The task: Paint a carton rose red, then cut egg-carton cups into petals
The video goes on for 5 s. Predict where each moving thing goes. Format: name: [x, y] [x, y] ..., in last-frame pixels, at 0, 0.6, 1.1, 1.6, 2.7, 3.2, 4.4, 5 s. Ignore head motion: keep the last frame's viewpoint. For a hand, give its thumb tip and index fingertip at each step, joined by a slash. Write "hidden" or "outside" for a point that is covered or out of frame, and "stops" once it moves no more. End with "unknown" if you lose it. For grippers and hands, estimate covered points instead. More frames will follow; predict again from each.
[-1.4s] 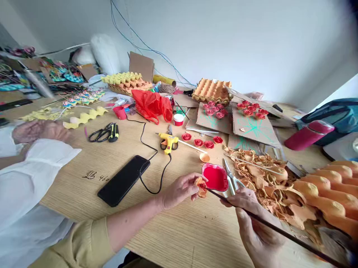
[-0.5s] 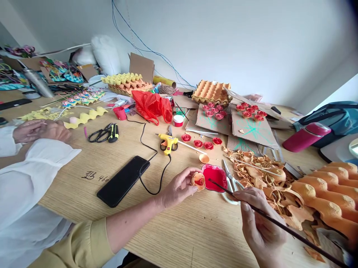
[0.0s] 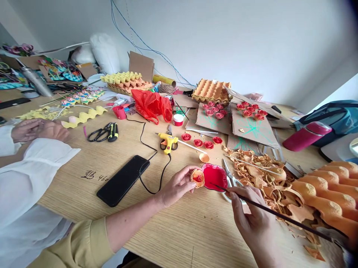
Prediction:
long dark paintbrush: [274, 213] [263, 201] [269, 204] [265, 217] [246, 223] [245, 223] [243, 226] [249, 226]
right hand: [232, 195]/[228, 193] [229, 192]/[226, 190] [235, 195]/[229, 196] [238, 202]/[229, 199] [228, 209]/[219, 204] [226, 208]/[217, 203] [225, 208]/[214, 203] [227, 207]/[219, 201]

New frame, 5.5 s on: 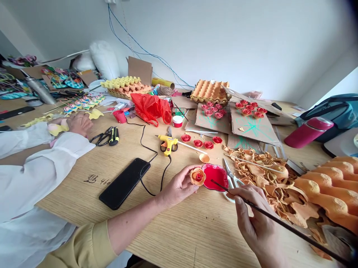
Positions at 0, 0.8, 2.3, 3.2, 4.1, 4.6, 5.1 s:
orange egg-carton rose: [197, 176] [195, 179] [198, 187] [196, 183] [192, 176] stops
long dark paintbrush: [277, 221] [265, 201] [264, 226] hidden [277, 201] [282, 208] [267, 203]
left hand: [201, 187]/[201, 169] [200, 191]/[202, 172] [201, 195]/[204, 181] [201, 193]/[203, 175] [198, 187]/[197, 169] [196, 186]/[197, 170] [197, 187]/[199, 171]
right hand: [237, 199]/[229, 195] [231, 193]/[228, 194] [230, 206]/[223, 203] unknown

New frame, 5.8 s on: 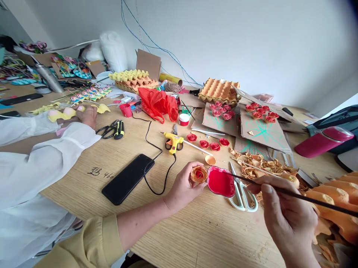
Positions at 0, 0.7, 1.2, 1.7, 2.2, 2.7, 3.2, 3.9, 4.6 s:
orange egg-carton rose: [199, 175] [202, 183] [202, 183] [203, 185] [204, 185] [204, 187] [203, 184] [200, 179] [200, 182]
long dark paintbrush: [288, 192] [266, 218] [261, 221] [246, 226] [255, 228] [269, 232] [288, 220] [267, 197] [257, 227]
left hand: [206, 185]/[203, 169] [207, 189]/[211, 174] [207, 187]/[211, 174] [206, 189]/[211, 178] [207, 190]/[213, 179] [208, 192]/[214, 181] [206, 190]/[212, 178] [212, 191]/[207, 175] [207, 189]/[208, 175]
right hand: [262, 188]/[255, 185] [234, 201]/[227, 198] [234, 206]/[227, 202] [225, 208]/[216, 200] [226, 207]/[218, 202] [229, 204]/[220, 200] [246, 202]/[240, 201] [235, 193]/[232, 196] [232, 208]/[225, 203]

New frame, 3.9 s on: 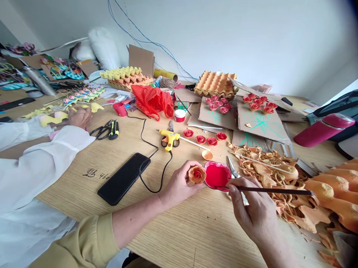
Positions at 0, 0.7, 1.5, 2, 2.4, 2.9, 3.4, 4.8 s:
long dark paintbrush: [263, 190] [252, 220] [251, 221] [243, 224] [229, 225] [229, 226] [229, 225] [268, 204]
left hand: [208, 185]/[203, 170] [203, 184]/[204, 170] [203, 183]/[205, 171] [205, 185]/[204, 171] [204, 185]/[202, 169] [204, 185]/[203, 170] [203, 184]/[203, 170] [198, 182]/[200, 164]
right hand: [231, 187]/[228, 190] [228, 202]/[219, 198] [224, 200]/[216, 197] [221, 204]/[213, 198] [216, 211]/[209, 203] [216, 208]/[209, 202] [217, 210]/[210, 202] [227, 192]/[222, 196]

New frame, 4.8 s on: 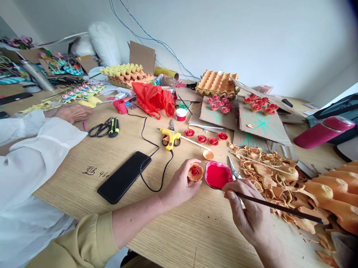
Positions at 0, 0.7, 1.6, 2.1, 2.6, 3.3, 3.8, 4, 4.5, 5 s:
orange egg-carton rose: [195, 173] [200, 180] [202, 185] [202, 185] [201, 183] [201, 181] [198, 176] [194, 170] stops
long dark paintbrush: [271, 205] [272, 221] [279, 218] [283, 215] [280, 223] [287, 201] [280, 195] [285, 201] [268, 186] [278, 189]
left hand: [199, 182]/[201, 164] [204, 187]/[207, 174] [205, 195]/[211, 179] [203, 195]/[211, 179] [204, 194]/[210, 179] [204, 194]/[209, 178] [201, 186]/[204, 169] [197, 180]/[199, 164] stops
right hand: [229, 192]/[224, 196] [233, 199]/[225, 195] [231, 195]/[222, 194] [234, 195]/[226, 194] [234, 198]/[226, 197] [242, 186]/[236, 187] [238, 184]/[233, 185] [242, 182]/[234, 178] [235, 184]/[230, 184] [239, 186]/[235, 185]

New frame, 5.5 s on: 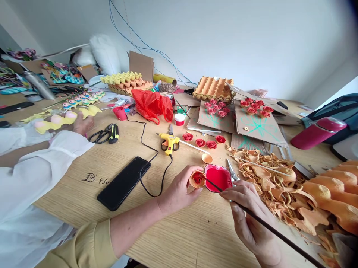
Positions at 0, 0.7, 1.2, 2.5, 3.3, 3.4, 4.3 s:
long dark paintbrush: [262, 222] [255, 222] [260, 224] [250, 224] [246, 232] [242, 232] [253, 224]
left hand: [199, 187]/[203, 172] [201, 188]/[204, 174] [201, 191]/[206, 176] [204, 189]/[203, 175] [208, 191]/[204, 175] [205, 191]/[203, 175] [203, 191]/[204, 176]
right hand: [233, 204]/[223, 197] [231, 206]/[221, 199] [228, 202]/[217, 194] [227, 203]/[218, 198] [221, 205]/[214, 201] [219, 204]/[212, 200] [229, 202]/[220, 198]

